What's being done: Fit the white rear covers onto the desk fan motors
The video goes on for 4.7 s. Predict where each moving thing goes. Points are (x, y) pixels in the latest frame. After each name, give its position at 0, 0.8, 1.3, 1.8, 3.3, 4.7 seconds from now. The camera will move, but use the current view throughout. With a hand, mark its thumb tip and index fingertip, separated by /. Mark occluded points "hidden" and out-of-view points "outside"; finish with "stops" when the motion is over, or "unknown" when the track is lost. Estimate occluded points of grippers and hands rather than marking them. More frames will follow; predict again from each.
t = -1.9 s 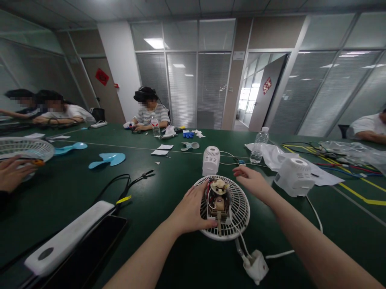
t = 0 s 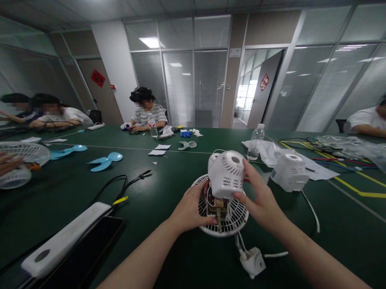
desk fan motor with white round grille: (220, 209) (222, 213) (223, 215) (223, 215) hidden (224, 216)
white vented rear cover: (228, 174) (222, 190) stops
right hand: (235, 189)/(244, 159) (231, 206)/(238, 176) (232, 209)/(237, 178) stops

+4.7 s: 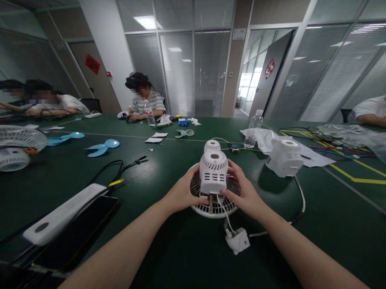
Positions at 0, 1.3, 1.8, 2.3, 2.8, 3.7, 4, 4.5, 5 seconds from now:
right hand: (222, 189)/(227, 159) (218, 192)/(226, 159) (220, 192)/(225, 160) (219, 188)/(224, 160) (220, 187)/(225, 162) (220, 193)/(226, 162) (220, 195)/(226, 160) (219, 196)/(226, 160) (219, 199)/(225, 162)

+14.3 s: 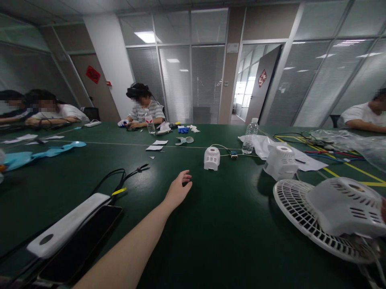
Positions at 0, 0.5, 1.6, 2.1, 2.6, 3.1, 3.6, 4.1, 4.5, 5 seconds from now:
desk fan motor with white round grille: hidden (322, 216) (322, 216) (324, 216) (257, 205) (214, 195) (214, 196) (214, 195) (217, 197) (219, 196)
white vented rear cover: hidden (335, 200) (283, 155) stops
white vented rear cover: (212, 158) (212, 158) (212, 158) (212, 158) (212, 158) (212, 158) (210, 156) (221, 150) (238, 160) (231, 167)
left hand: (191, 182)/(190, 170) (191, 181)/(190, 170) (190, 181)/(190, 170) (191, 181)/(191, 171) (193, 182)/(192, 171) (195, 180)/(199, 174) (200, 183)/(203, 175) (199, 185)/(204, 175) (202, 199)/(204, 175) (212, 207)/(208, 175)

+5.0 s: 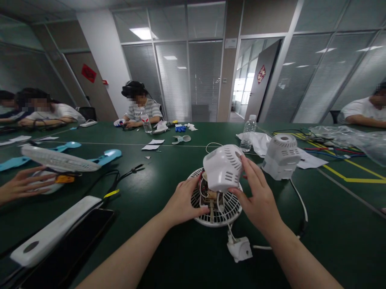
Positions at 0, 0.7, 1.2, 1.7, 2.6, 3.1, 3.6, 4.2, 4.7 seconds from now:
white vented rear cover: (223, 168) (210, 179) (210, 179) (211, 178) (210, 180) (211, 183) (212, 183) (211, 179) (211, 179)
left hand: (207, 209)/(202, 175) (208, 208)/(205, 179) (208, 206)/(196, 168) (207, 205)/(198, 170) stops
right hand: (232, 184)/(243, 157) (221, 192)/(214, 171) (220, 192)/(223, 165) (219, 197)/(224, 168) (219, 199)/(222, 170) (221, 204)/(221, 174) (222, 203)/(222, 172) (221, 200)/(222, 170) (221, 198)/(222, 171)

